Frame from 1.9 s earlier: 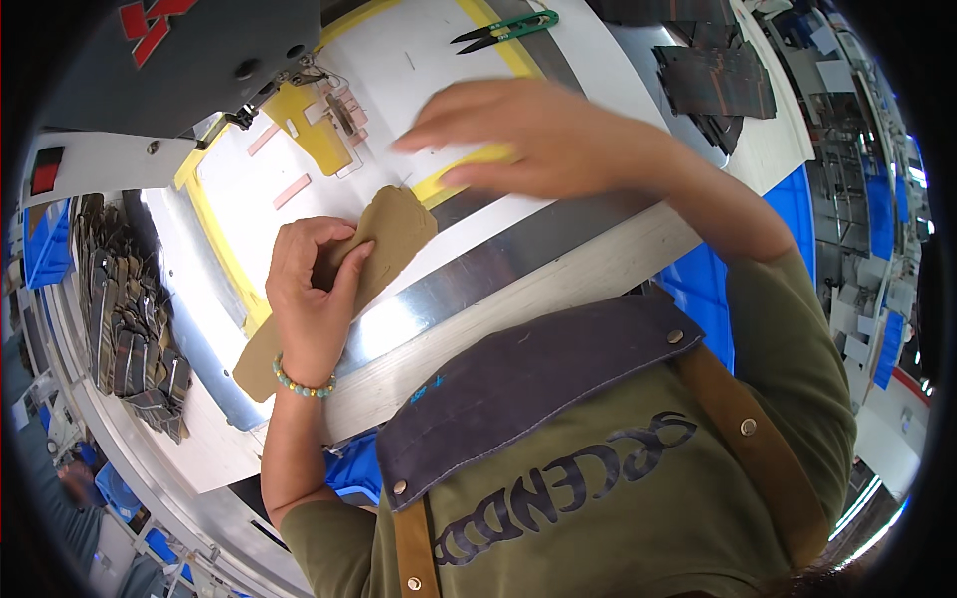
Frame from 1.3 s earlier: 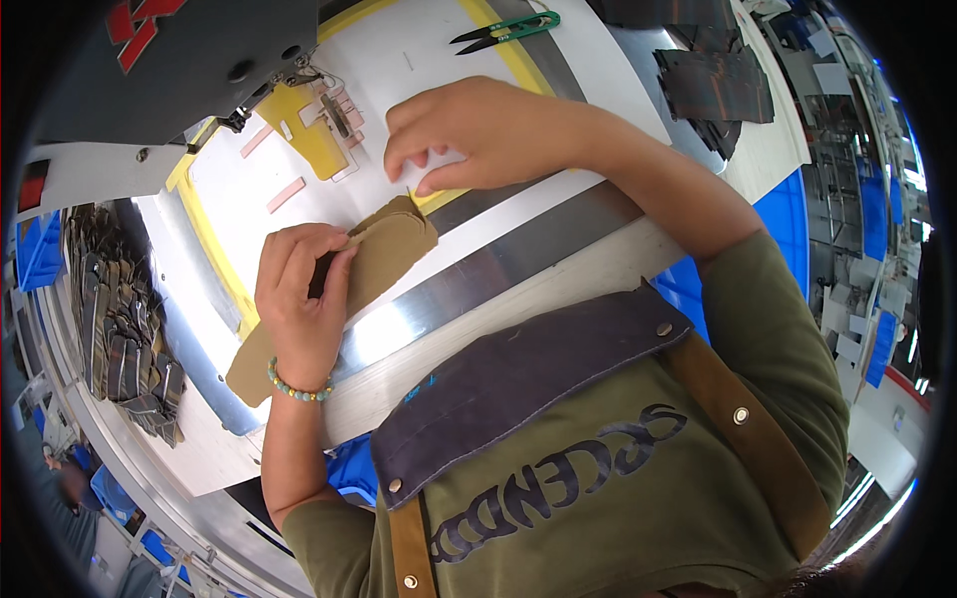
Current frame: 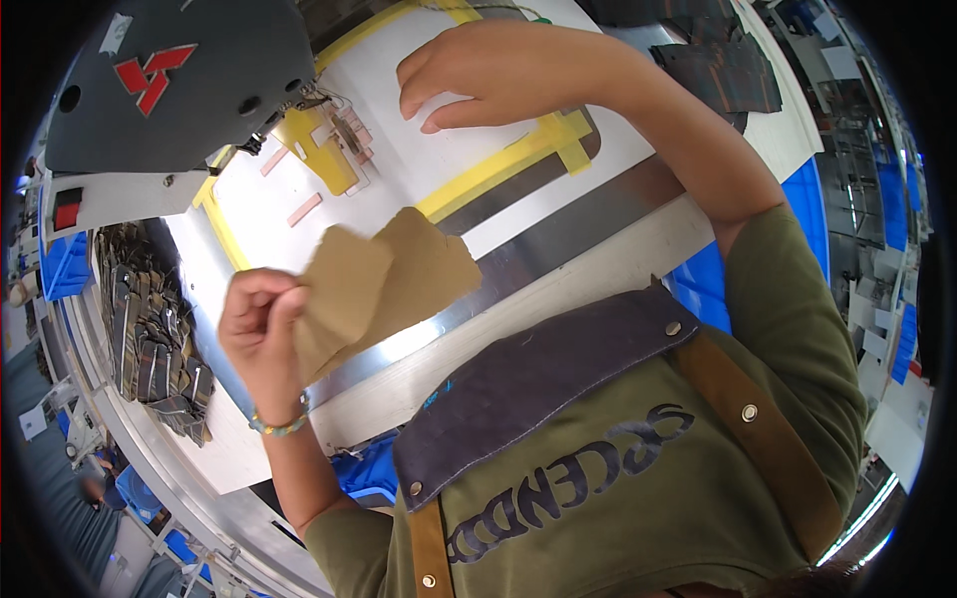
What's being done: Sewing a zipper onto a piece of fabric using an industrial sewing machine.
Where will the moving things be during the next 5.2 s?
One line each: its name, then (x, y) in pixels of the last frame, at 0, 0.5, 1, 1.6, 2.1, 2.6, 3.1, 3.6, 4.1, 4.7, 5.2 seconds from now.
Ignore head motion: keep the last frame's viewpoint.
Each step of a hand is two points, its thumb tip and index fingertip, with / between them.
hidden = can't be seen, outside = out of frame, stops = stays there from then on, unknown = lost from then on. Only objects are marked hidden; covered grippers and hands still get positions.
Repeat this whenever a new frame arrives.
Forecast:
tan fabric strip: (335, 299) (271, 260) (281, 221) (288, 203) (287, 204) (280, 196) (271, 209) stops
plaid zipper strip: hidden hidden hidden hidden hidden hidden hidden hidden hidden (256, 310) (376, 336)
plaid zipper strip: hidden hidden hidden hidden hidden hidden hidden hidden hidden (228, 288) (264, 311)
left hand: (296, 286)/(282, 287) (269, 240)/(272, 220) (277, 186)/(277, 185) (283, 164)/(283, 160) (284, 167)/(281, 159) (275, 231)/(254, 201) (281, 264)/(241, 233) (154, 365)/(142, 356) (170, 373)/(156, 368) (230, 307)/(225, 305) (393, 307)/(382, 297)
right hand: (437, 125)/(424, 116) (388, 127)/(354, 97) (385, 138)/(348, 108) (396, 57)/(385, 48) (393, 147)/(360, 135) (397, 164)/(358, 150) (398, 164)/(357, 152) (408, 155)/(363, 138) (412, 153)/(370, 136) (390, 198)/(326, 181) (441, 307)/(436, 280)

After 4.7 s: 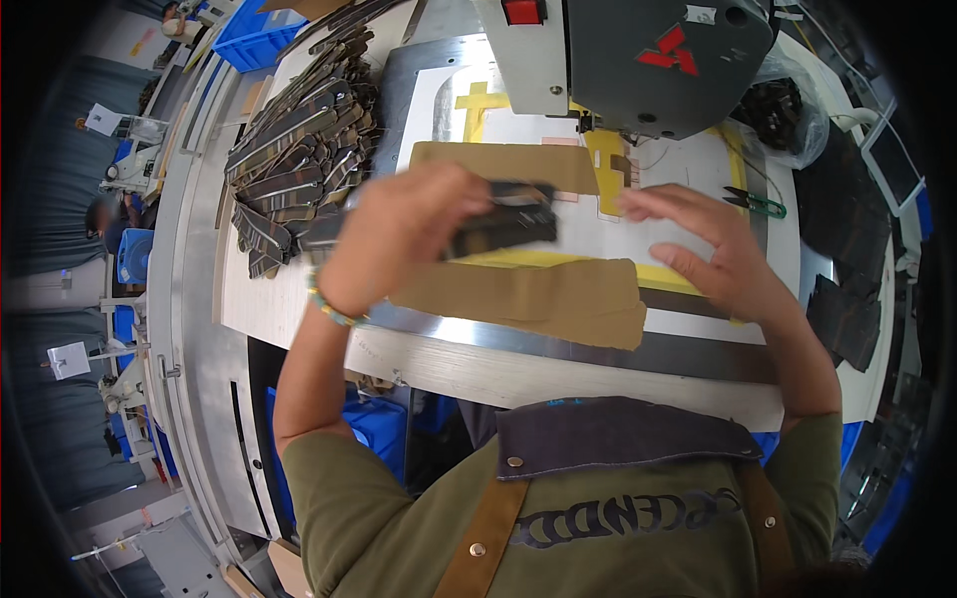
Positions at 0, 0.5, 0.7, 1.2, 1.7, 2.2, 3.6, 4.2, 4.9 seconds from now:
plaid zipper strip: (486, 229) (553, 325) (566, 324) (580, 318) (568, 322) (419, 224) (520, 171) (536, 171) (518, 162)
plaid zipper strip: (511, 197) (539, 241) (539, 241) (539, 241) (539, 241) (553, 274) (598, 291) stops
left hand: (464, 206)/(466, 202) (581, 316)/(587, 304) (579, 313)/(581, 299) (576, 308)/(577, 295) (565, 306)/(558, 300) (386, 198)/(381, 202) (537, 148)/(523, 154) (538, 156)/(549, 146) (517, 139)/(511, 133)
right hand: (654, 251)/(626, 203) (617, 342)/(618, 322) (621, 339)/(619, 318) (599, 332)/(591, 288) (572, 351)/(588, 327) (580, 336)/(561, 281) (646, 208)/(634, 194) (636, 222)/(617, 196) (638, 221)/(618, 197)

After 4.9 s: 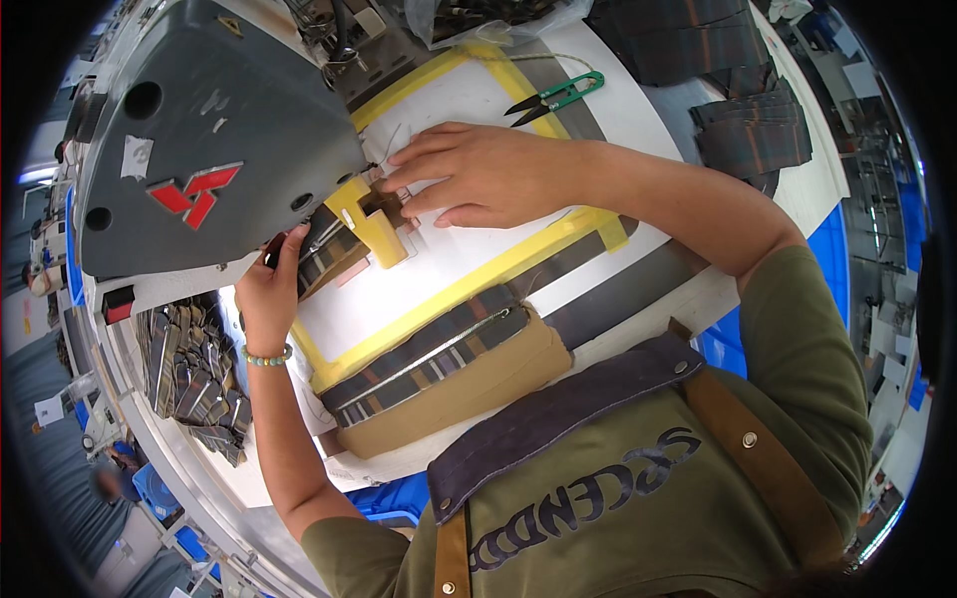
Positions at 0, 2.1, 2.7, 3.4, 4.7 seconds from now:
plaid zipper strip: (317, 248) (304, 260) stops
left hand: (298, 233)/(293, 228) (366, 286)/(350, 238) (361, 284)/(347, 239) (358, 282)/(348, 236) (370, 287)/(351, 237)
right hand: (445, 223)/(408, 217) (440, 228)/(405, 217) (444, 233)/(408, 215) (447, 231)/(409, 206) (448, 207)/(413, 188)

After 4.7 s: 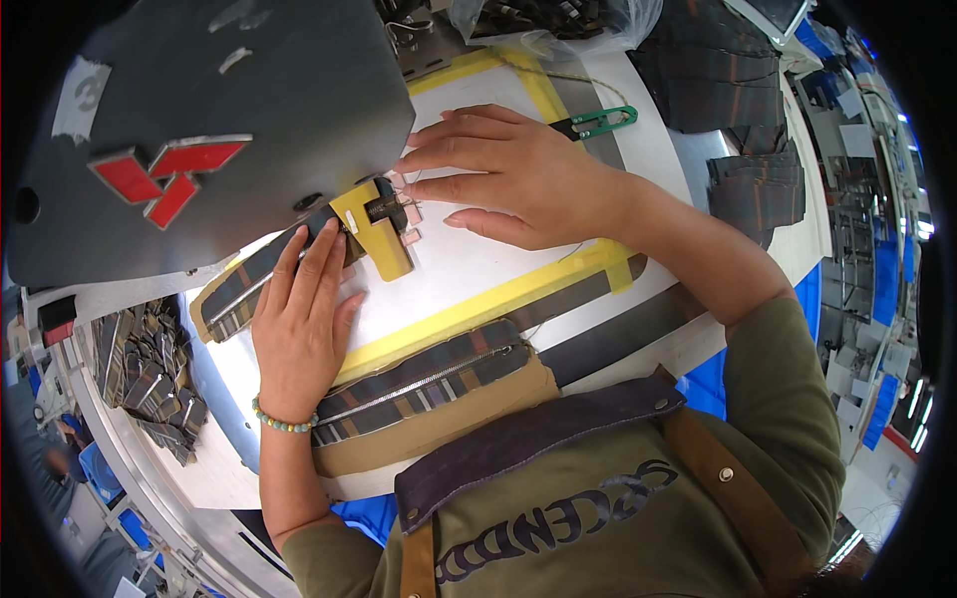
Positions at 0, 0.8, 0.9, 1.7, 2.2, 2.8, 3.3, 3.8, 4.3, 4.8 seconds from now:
right hand: (454, 223)/(419, 196) (449, 243)/(407, 217) (450, 244)/(408, 218) (447, 248)/(408, 224) (447, 238)/(413, 211) (450, 252)/(408, 214) (448, 251)/(403, 211) (450, 256)/(406, 226) (447, 257)/(407, 230) (453, 245)/(411, 216)

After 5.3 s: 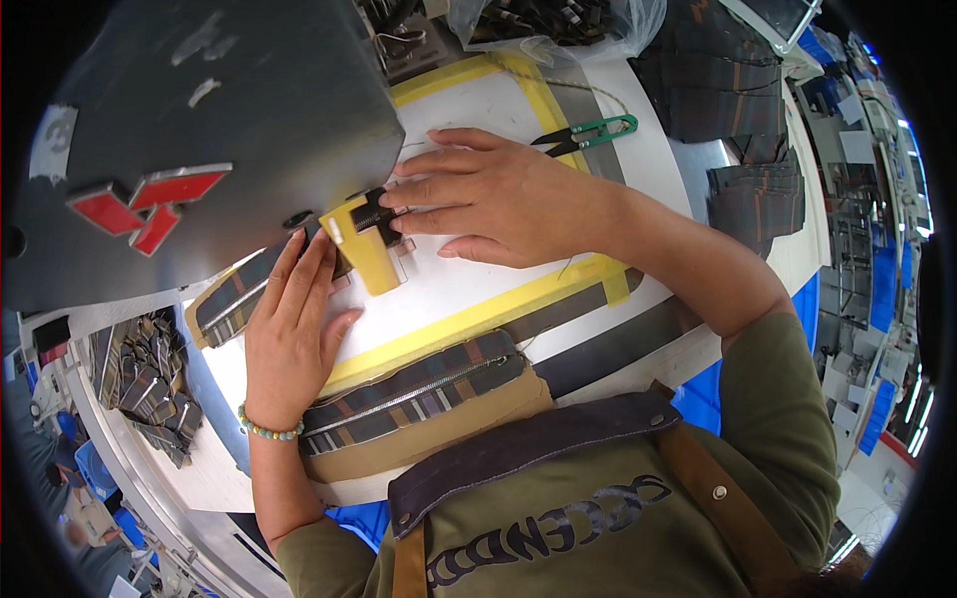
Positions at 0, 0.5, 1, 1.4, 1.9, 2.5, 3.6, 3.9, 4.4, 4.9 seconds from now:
small plaid fabric tab: hidden hidden hidden hidden hidden hidden (395, 293) (414, 317) (409, 289) (360, 224)
right hand: (449, 255)/(405, 226) (441, 253)/(402, 228) (440, 215)/(416, 188) (440, 245)/(415, 218) (446, 262)/(401, 226) (563, 22)/(554, 7) (461, 327)/(429, 312) (455, 323)/(440, 310) (457, 297)/(432, 276) (414, 228)/(383, 215)

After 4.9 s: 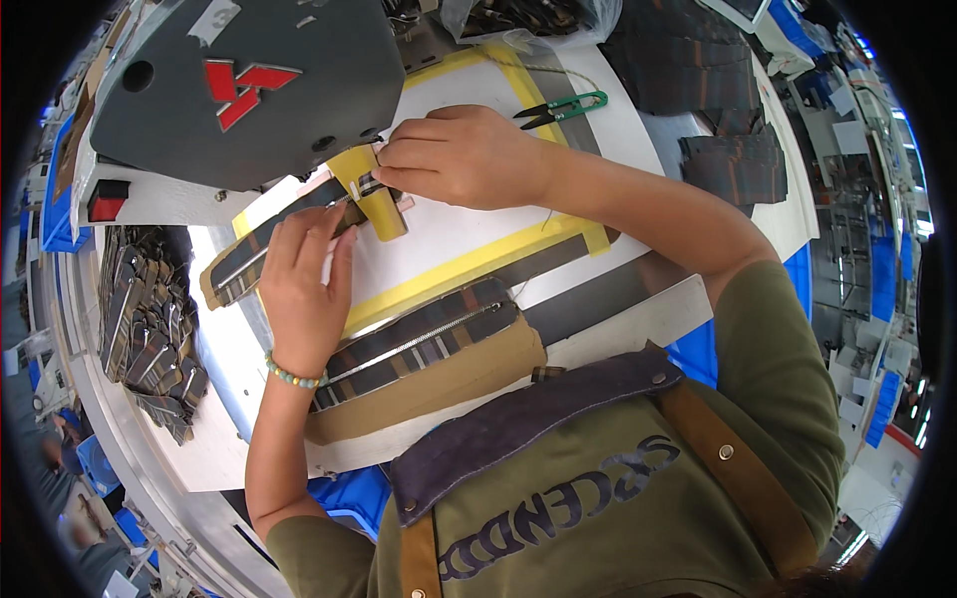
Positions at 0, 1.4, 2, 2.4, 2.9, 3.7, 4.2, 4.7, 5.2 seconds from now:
plaid zipper strip: (272, 239) (278, 238) (279, 236) (269, 221) (262, 223) (268, 235) (309, 217) stops
plaid zipper strip: (416, 342) (416, 342) (416, 342) (416, 342) (416, 342) (416, 342) (434, 347) (411, 310) (417, 310)
small plaid fabric tab: (368, 184) (381, 177) (384, 175) (384, 148) (383, 149) (384, 172) stops
left hand: (348, 236)/(335, 206) (382, 245)/(369, 186) (381, 248)/(370, 188) (383, 213)/(370, 159) (382, 208)/(366, 157) (360, 248)/(353, 193) (428, 379)/(422, 319) (403, 331)/(393, 277) (411, 336)/(400, 275)
right hand: (414, 188)/(388, 175) (426, 205)/(399, 186) (421, 181)/(397, 135) (419, 151)/(399, 109) (419, 147)/(398, 105) (515, 161)/(477, 116) (616, 279)/(599, 248) (560, 386)/(553, 369) (558, 312)/(562, 298)

